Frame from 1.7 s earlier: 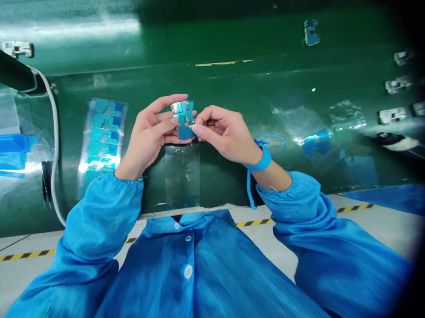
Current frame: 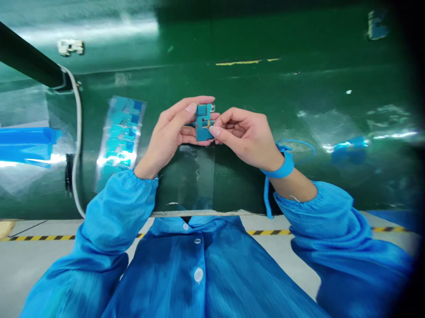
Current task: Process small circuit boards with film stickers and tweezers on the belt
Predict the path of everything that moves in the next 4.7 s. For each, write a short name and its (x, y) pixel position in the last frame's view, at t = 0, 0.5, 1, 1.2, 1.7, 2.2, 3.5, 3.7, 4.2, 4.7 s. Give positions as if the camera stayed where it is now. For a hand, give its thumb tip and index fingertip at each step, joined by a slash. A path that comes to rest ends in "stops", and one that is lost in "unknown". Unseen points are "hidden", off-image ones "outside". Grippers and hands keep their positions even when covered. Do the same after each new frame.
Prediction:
teal film sticker: (204, 123) (203, 123) (204, 121) (221, 105) (204, 123) stops
left hand: (199, 100)/(214, 100) (199, 101)/(213, 100) (199, 100)/(211, 99) (198, 98)/(211, 99) (198, 99)/(214, 99) (199, 100)/(214, 99) (205, 116)/(215, 99) (200, 133)/(214, 99) (208, 132)/(214, 100) (205, 133)/(215, 100)
right hand: (206, 130)/(216, 133) (205, 131)/(214, 134) (208, 129)/(216, 132) (223, 114)/(229, 123) (207, 136)/(218, 135) (208, 134)/(217, 133) (209, 132)/(218, 132) stops

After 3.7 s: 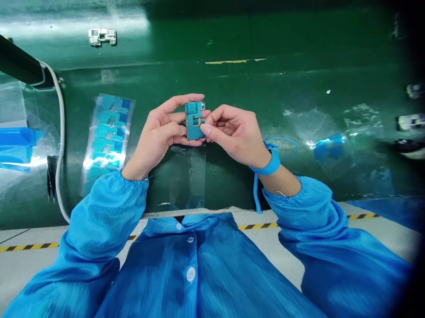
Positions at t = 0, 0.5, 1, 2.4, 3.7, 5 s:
teal film sticker: (194, 122) (195, 122) (194, 123) (195, 122) (196, 121) (195, 113)
left hand: (190, 132)/(203, 98) (198, 131)/(203, 99) (194, 132)/(204, 99) (195, 132)/(204, 99) (205, 130)/(203, 98) (205, 129)/(197, 88)

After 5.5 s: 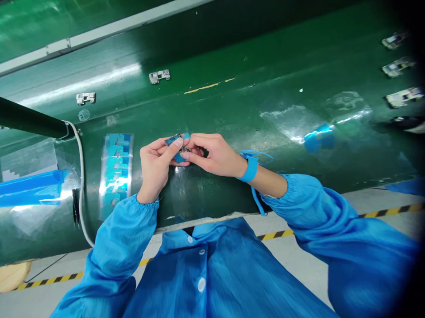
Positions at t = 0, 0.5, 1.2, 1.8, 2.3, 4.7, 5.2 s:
small circuit board with metal shields: (178, 148) (178, 146) (179, 144) (199, 102) hidden (259, 55) (259, 55)
teal film sticker: (178, 148) (177, 146) (178, 144) (199, 102) hidden (259, 55) (259, 55)
black tweezers: (76, 208) (76, 208) (76, 208) (76, 208) (76, 208) (139, 157) (223, 98)
left hand: (183, 138)/(182, 139) (163, 127)/(181, 138) (180, 139)/(182, 133) (171, 135)/(172, 123) (162, 133)/(168, 131) unknown
right hand: (181, 156)/(193, 158) (180, 152)/(191, 158) (185, 146)/(191, 157) (205, 105)/(209, 122) (183, 77)/(188, 65) (142, 158)/(147, 159) (207, 123)/(206, 99)

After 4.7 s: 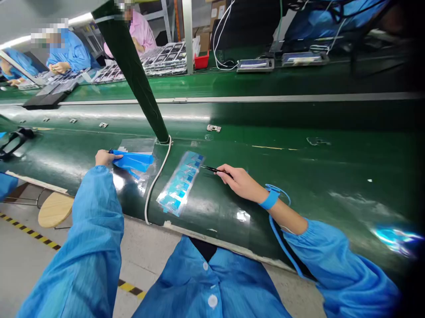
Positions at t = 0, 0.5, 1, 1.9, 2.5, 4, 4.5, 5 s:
small circuit board with metal shields: hidden hidden hidden (234, 178) (237, 167) (237, 172) (243, 183) (243, 184)
black tweezers: (216, 170) (311, 158) (411, 155) (288, 186) (301, 174) (279, 176) (275, 173) (268, 176)
clear sticker sheet with blue cover film: hidden hidden (262, 223) (246, 208) (260, 208) (256, 215) stops
right hand: (219, 172)/(216, 175) (292, 168)/(291, 155) (400, 151)/(359, 157) (279, 191)/(275, 186) (292, 173)/(277, 177) (268, 173)/(265, 179) (269, 172)/(262, 181) (257, 174)/(255, 182)

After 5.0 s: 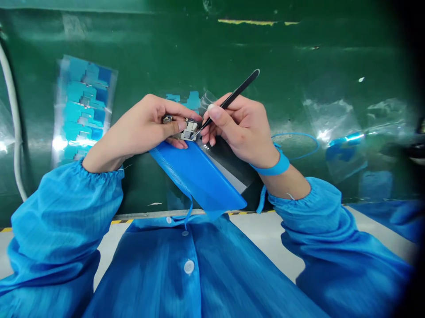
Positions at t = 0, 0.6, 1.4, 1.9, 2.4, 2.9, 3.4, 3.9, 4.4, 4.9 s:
small circuit board with metal shields: (184, 128) (184, 128) (181, 125) (174, 108) (224, 39) outside stops
small circuit board with metal shields: hidden hidden hidden hidden hidden hidden (165, 76) (173, 89) (172, 81) (163, 91)
black tweezers: (227, 102) (228, 101) (231, 99) (261, 80) outside outside (272, 74) (234, 87) stops
left hand: (198, 127)/(202, 121) (200, 126)/(201, 123) (204, 137)/(202, 124) (203, 108)/(201, 94) (142, 46)/(141, 25) (175, 74)/(175, 35) (191, 98)/(183, 103) (192, 110)/(190, 115) (192, 110)/(186, 117) (186, 113)/(183, 108)
right hand: (207, 102)/(206, 118) (205, 102)/(205, 117) (211, 98)/(208, 112) (239, 87)/(220, 102) outside outside (246, 73)/(227, 99) (209, 87)/(208, 103) (203, 92)/(204, 106) (208, 86)/(206, 105)

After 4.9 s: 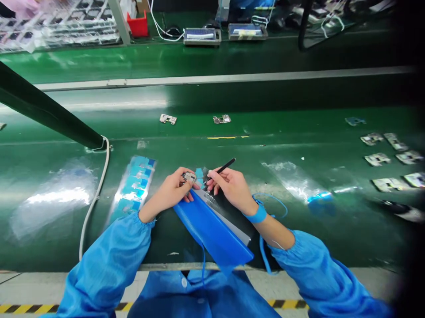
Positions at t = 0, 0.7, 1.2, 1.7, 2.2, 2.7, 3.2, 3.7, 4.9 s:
small circuit board with metal shields: (188, 178) (191, 180) (194, 180) (198, 178) (193, 181) (192, 176) (190, 179) (190, 180) (185, 178)
black tweezers: (220, 170) (222, 172) (223, 172) (216, 175) (223, 171) (226, 173) (227, 173) (227, 173) (235, 171)
left hand: (197, 182)/(195, 179) (198, 184)/(196, 180) (200, 185)/(196, 180) (201, 178)/(192, 167) (191, 170)/(195, 164) (200, 174)/(193, 161) (204, 183)/(197, 162) (205, 183)/(198, 162) (205, 183)/(192, 162)
right hand: (208, 172)/(208, 178) (207, 173)/(209, 178) (212, 172)/(210, 178) (214, 174)/(205, 179) (217, 170)/(212, 177) (214, 171)/(213, 178) (216, 173)/(215, 179) (215, 173)/(215, 177) (226, 168)/(220, 172)

